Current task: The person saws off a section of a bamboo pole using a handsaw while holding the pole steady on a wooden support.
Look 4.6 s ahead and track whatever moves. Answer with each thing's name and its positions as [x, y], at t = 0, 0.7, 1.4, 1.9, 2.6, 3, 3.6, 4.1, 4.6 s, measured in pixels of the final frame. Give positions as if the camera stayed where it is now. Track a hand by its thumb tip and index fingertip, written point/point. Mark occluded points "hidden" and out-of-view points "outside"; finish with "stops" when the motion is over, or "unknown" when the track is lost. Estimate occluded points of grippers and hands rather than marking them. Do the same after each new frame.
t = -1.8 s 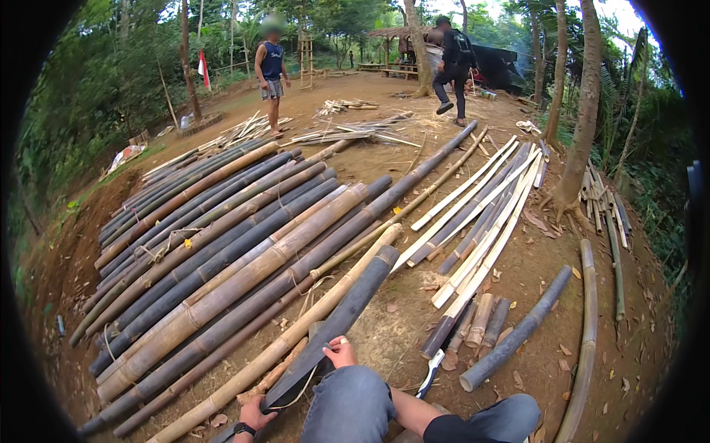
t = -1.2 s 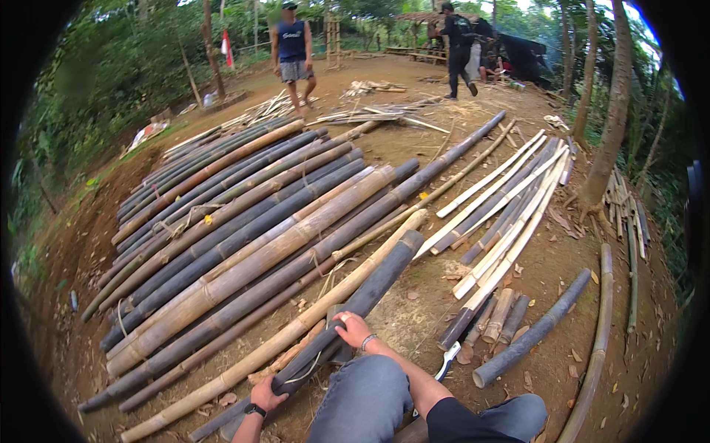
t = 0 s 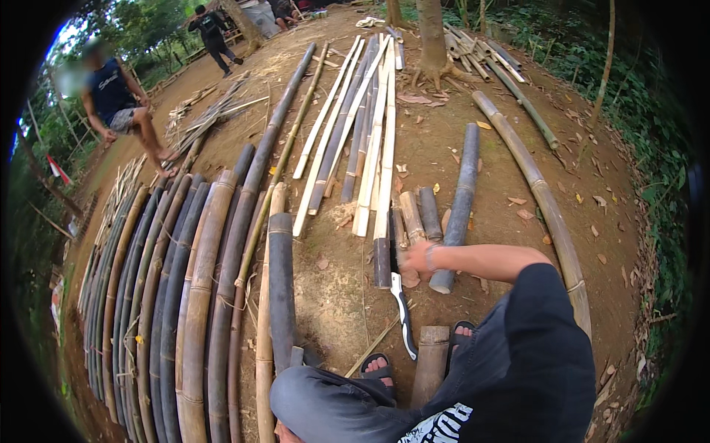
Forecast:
thick dark bamboo pole: [283, 321] [284, 322] [283, 315] [281, 311] [283, 336] [290, 364] [288, 354] [284, 367] [302, 376]
thin dark bamboo slat: [295, 359] hidden hidden hidden [292, 410] [295, 420] [293, 428] [288, 416] [291, 422]
right hand: [425, 282]/[408, 267] [431, 286]/[427, 285] [431, 282]/[417, 284] [430, 280]/[418, 279] [434, 284]/[424, 285] [365, 279]/[360, 268] [310, 358]/[297, 358] [309, 341]/[288, 337] [309, 343]/[281, 336]

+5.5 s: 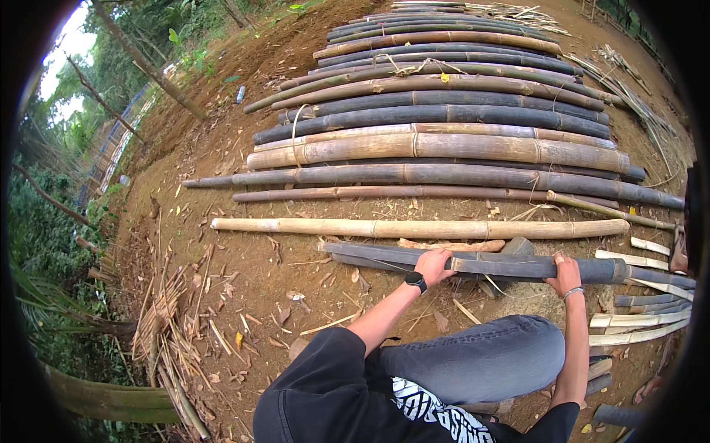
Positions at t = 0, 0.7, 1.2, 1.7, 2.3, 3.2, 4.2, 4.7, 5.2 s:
thick dark bamboo pole: [483, 266] [507, 252] [481, 250] [481, 250] [489, 255] [493, 258] [522, 253] [526, 266] [507, 270]
thin dark bamboo slat: [444, 262] [469, 260] [463, 258] [467, 251] [468, 246] [477, 251] [484, 246] [486, 259] [471, 263]
left hand: [453, 272]/[450, 256] [461, 266]/[457, 252] [397, 240]/[384, 227] [330, 234]/[337, 237] [328, 235]/[323, 239] [335, 245]/[327, 249] [333, 244]/[330, 242] [332, 242]/[329, 237] [341, 246]/[336, 245]
right hand: [548, 282]/[555, 263] [569, 273]/[569, 280] [575, 270]/[574, 271] [581, 260]/[588, 259] [575, 248]/[584, 245] [572, 249]/[583, 245] [605, 240]/[617, 247] [605, 263]/[619, 269] [538, 318]/[540, 319]

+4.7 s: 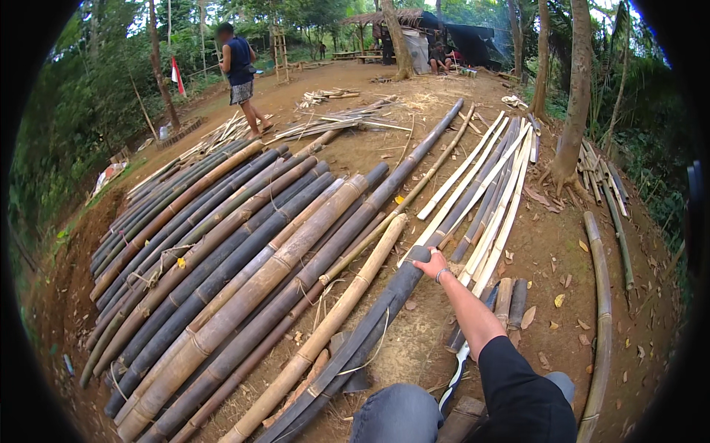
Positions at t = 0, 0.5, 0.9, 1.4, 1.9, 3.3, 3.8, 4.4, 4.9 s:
thick dark bamboo pole: [362, 340] [351, 361] [346, 364] [350, 366] [356, 359] [341, 364] [346, 363] [349, 359] [352, 358]
right hand: [412, 263]/[429, 248] [419, 346]/[421, 345] [349, 387]/[372, 363] [368, 383]/[373, 359] [405, 350]/[411, 341] [404, 365]/[413, 360] [382, 313]/[390, 286] [382, 316]/[397, 281] [380, 315]/[394, 282]

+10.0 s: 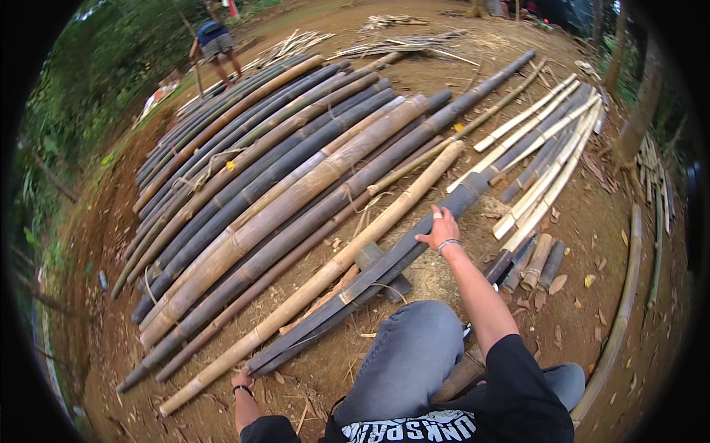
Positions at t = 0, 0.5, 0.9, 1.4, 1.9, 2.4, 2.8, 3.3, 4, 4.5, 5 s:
thick dark bamboo pole: [377, 277] [369, 269] [371, 263] [379, 256] [378, 260] [369, 270] [372, 269] [362, 275] [365, 273] [372, 267] [369, 266]
thin dark bamboo slat: [351, 293] [338, 291] [334, 289] [344, 284] [342, 287] [339, 291] stops
left hand: [240, 368]/[240, 372] [233, 361]/[234, 367] [247, 342]/[245, 348] [251, 332]/[249, 336] [247, 341]/[247, 344] [235, 359]/[236, 360] [236, 366]/[237, 365] [238, 367]/[238, 368] [236, 366]/[236, 367] stops
right hand: [413, 236]/[431, 203] [415, 225]/[438, 190] [440, 247]/[457, 239] [391, 254]/[408, 231] stops

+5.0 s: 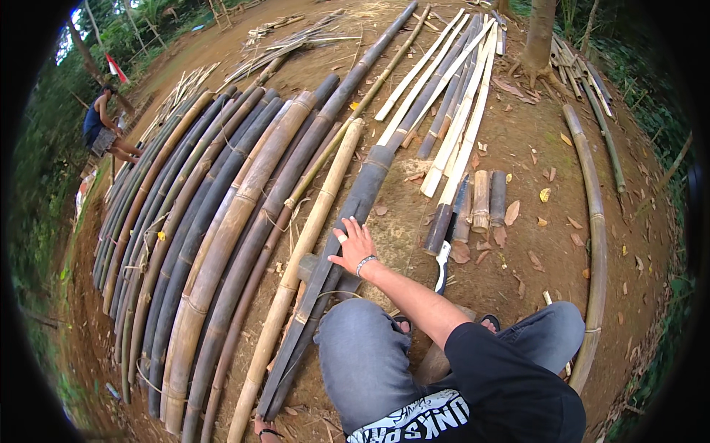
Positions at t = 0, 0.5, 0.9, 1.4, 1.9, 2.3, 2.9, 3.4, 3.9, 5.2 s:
thick dark bamboo pole: [323, 275] [327, 268] [328, 261] [326, 266] [320, 281] [323, 281] [328, 273] [326, 272] [327, 275] [324, 278]
thin dark bamboo slat: [304, 310] [311, 296] [330, 253] [322, 276] [305, 310] [308, 310] [318, 292] [318, 290] [323, 287] [314, 301]
handsaw with black and white handle: [444, 254] [444, 254] [444, 254] [440, 256] [457, 234] [517, 162] [438, 236] [435, 293] [453, 301] [452, 260]
left hand: [254, 413]/[260, 413] [302, 302]/[268, 279] [339, 275]/[310, 253] [341, 272]/[317, 250] [349, 269]/[327, 249] [348, 269]/[325, 248] [345, 277]/[320, 256] [345, 275]/[320, 254] [343, 279]/[317, 258] [345, 275]/[321, 254]
right hand: [330, 257]/[337, 230] [328, 259]/[334, 231] [326, 259]/[332, 233] [429, 269]/[448, 261] [454, 251]/[467, 249] [517, 171]/[516, 174] [455, 253]/[464, 242] [453, 319]/[456, 305] [459, 319]/[462, 310] [452, 281]/[455, 277]

